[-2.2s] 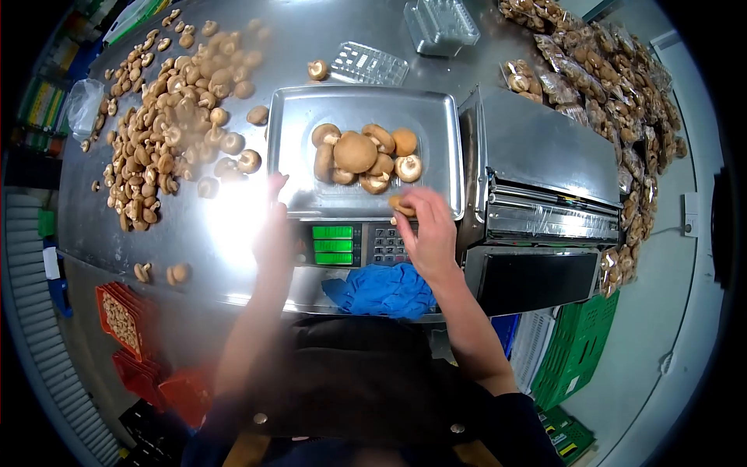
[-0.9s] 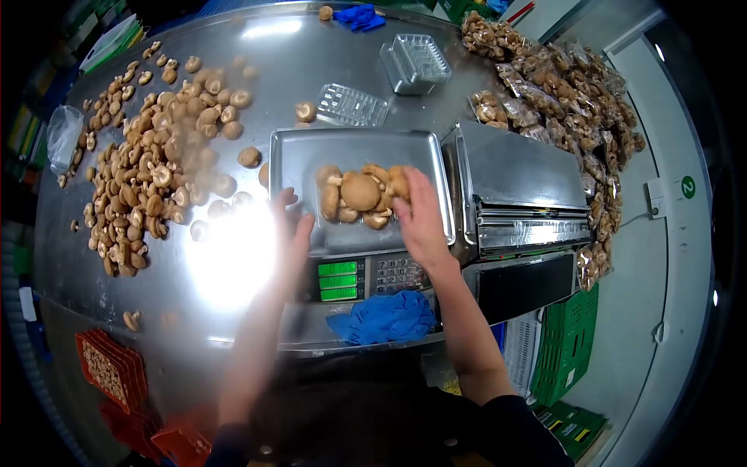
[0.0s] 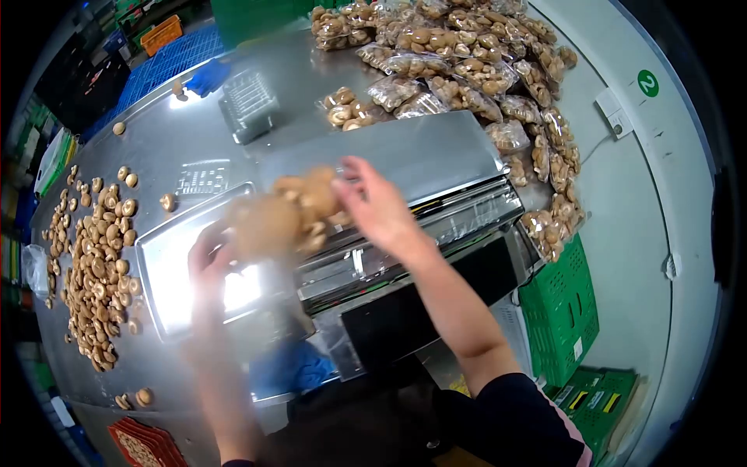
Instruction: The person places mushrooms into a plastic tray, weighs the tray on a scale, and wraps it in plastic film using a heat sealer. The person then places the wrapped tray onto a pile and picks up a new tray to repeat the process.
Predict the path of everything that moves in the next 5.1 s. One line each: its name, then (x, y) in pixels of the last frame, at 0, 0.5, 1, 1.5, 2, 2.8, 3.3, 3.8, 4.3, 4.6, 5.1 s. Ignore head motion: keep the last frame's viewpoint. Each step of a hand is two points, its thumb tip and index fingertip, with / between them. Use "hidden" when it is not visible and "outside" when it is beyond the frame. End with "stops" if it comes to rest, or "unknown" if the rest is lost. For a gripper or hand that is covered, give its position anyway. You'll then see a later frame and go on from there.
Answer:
clear plastic tray of mushrooms: (292, 214) (405, 166) (405, 166) (405, 166) (459, 230) (403, 374) (389, 436) (393, 444) (593, 198) (583, 187) hidden
sheet of plastic film: hidden (431, 233) (438, 229) (426, 127) (467, 219) (406, 374) (388, 433) (395, 443) (593, 198) (583, 187) hidden
wrapped mushroom pack: (543, 235) (543, 235) (543, 235) (543, 235) (543, 235) (543, 235) (543, 235) (543, 235) (543, 235) (542, 232) (524, 245)
left hand: (231, 243)/(231, 221) (354, 210)/(348, 187) (360, 260)/(381, 252) (312, 100)/(298, 92) (400, 215)/(399, 239) (313, 384)/(315, 404) (354, 399)/(352, 400) (410, 435)/(420, 412) (326, 363)/(335, 363) (316, 370)/(322, 370) (188, 397)/(171, 391)
right hand: (336, 182)/(347, 165) (464, 158)/(460, 144) (493, 203)/(480, 197) (499, 83)/(487, 76) (505, 186)/(505, 200) (468, 324)/(477, 340) (362, 423)/(356, 429) (421, 413)/(398, 405) (620, 222)/(600, 219) (552, 215)/(540, 213) (529, 214)/(518, 225)

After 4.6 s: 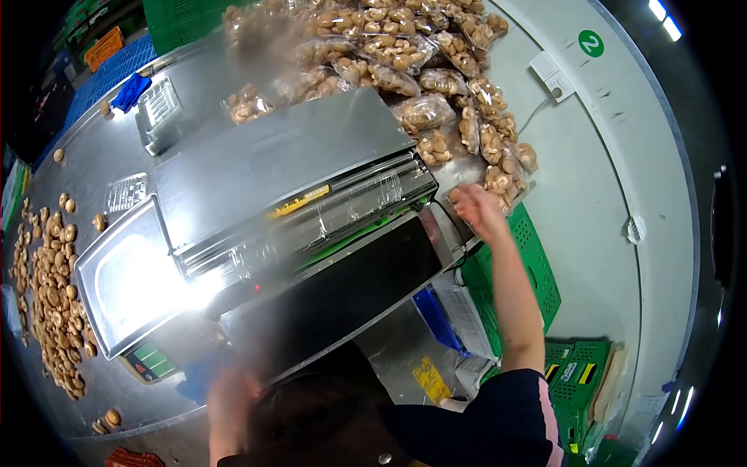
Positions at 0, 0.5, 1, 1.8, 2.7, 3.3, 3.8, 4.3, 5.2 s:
clear plastic tray: (126, 193) (126, 193) (126, 193) (116, 199) (85, 400) (88, 386) (95, 384) (66, 342) (78, 316)
mushroom with pale underside: hidden hidden hidden hidden hidden hidden hidden (55, 315) (73, 288)
wrapped mushroom pack: (470, 207) (431, 226) hidden hidden hidden hidden hidden hidden hidden
left hand: (230, 373)/(238, 373) (138, 410)/(125, 406) (108, 409)/(100, 405) (76, 373)/(64, 374) (77, 399)/(82, 402) (87, 407)/(89, 401) (89, 399)/(89, 390) (66, 361)/(64, 355) (79, 351)/(77, 338)
right hand: (473, 186)/(460, 186) (415, 187)/(409, 201) (110, 354)/(117, 357) (122, 222)/(114, 181) (64, 377)/(79, 387) (88, 375)/(90, 372) (89, 363)/(92, 360) (61, 325)/(63, 321) (95, 310)/(90, 293)

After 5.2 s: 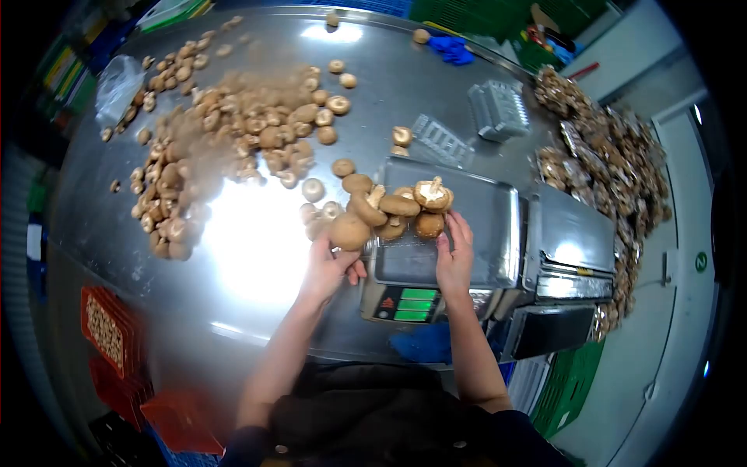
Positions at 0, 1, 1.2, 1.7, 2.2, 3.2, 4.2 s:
clear plastic tray: (394, 218) (483, 246) (486, 247) (481, 245) (483, 250) (459, 244) (457, 244)
mushroom with pale underside: (433, 195) (492, 228) (506, 239) (489, 230) stops
small brown mushroom: hidden hidden hidden hidden (467, 214) (446, 205) (245, 265)
left hand: (357, 252)/(355, 233) (480, 238)/(476, 204) (478, 244)/(474, 218) (484, 253)/(484, 220) (462, 247)/(461, 209) (450, 199)/(439, 190) (257, 265)/(248, 261)
right hand: (443, 236)/(447, 216) (500, 243)/(504, 222) (514, 258)/(517, 240) (477, 261)/(498, 228) (510, 254)/(522, 233) (467, 264)/(483, 227) (504, 254)/(507, 239)

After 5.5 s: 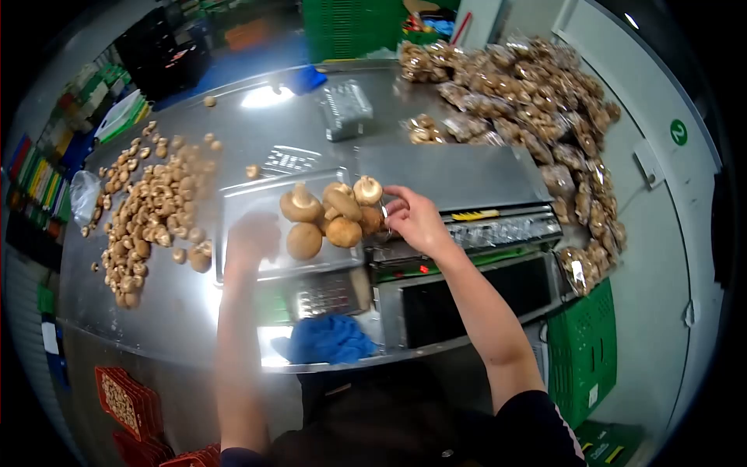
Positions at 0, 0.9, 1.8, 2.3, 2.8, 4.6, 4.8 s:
clear plastic tray: (331, 217) (487, 181) (499, 169) (527, 195) (493, 278) (527, 301) (616, 215)
sheet of plastic film: (496, 233) (496, 233) (504, 142) (519, 202) (486, 283) (523, 301) (615, 216)
mushroom with pale underside: (368, 190) (493, 168) (517, 156) (537, 178) (517, 259) hidden hidden
left hand: (274, 228)/(274, 219) (440, 190)/(434, 184) (419, 101)/(415, 100) (502, 196)/(482, 197) (436, 282)/(431, 289) (436, 341)/(437, 342) (420, 313)/(425, 316)
right hand: (392, 222)/(386, 193) (515, 190)/(511, 170) (553, 125)/(552, 113) (543, 202)/(546, 199) (526, 267)/(529, 263) (561, 311)/(550, 304) (607, 256)/(594, 247)

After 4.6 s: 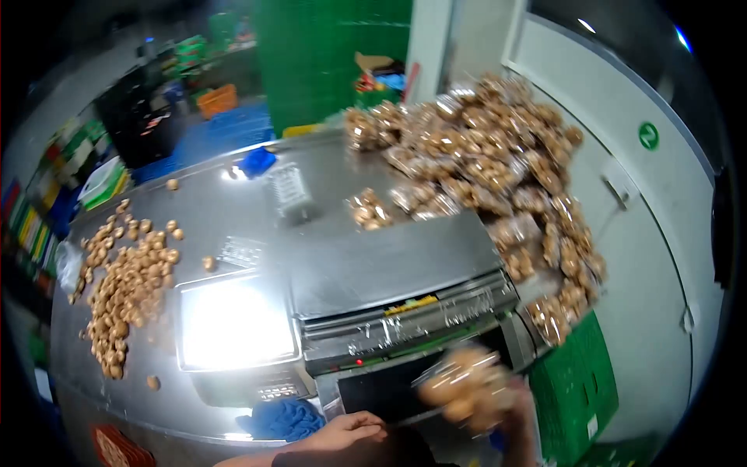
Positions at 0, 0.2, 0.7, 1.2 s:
clear plastic tray: (467, 386) (575, 273) hidden hidden
sheet of plastic film: (467, 384) (575, 273) hidden hidden
left hand: (373, 428)/(378, 427) (343, 410)/(351, 411) (275, 428)/(282, 428) (159, 408)/(164, 408)
right hand: (511, 389)/(499, 382) (568, 319)/(552, 312) (297, 401)/(311, 410) (175, 370)/(181, 372)

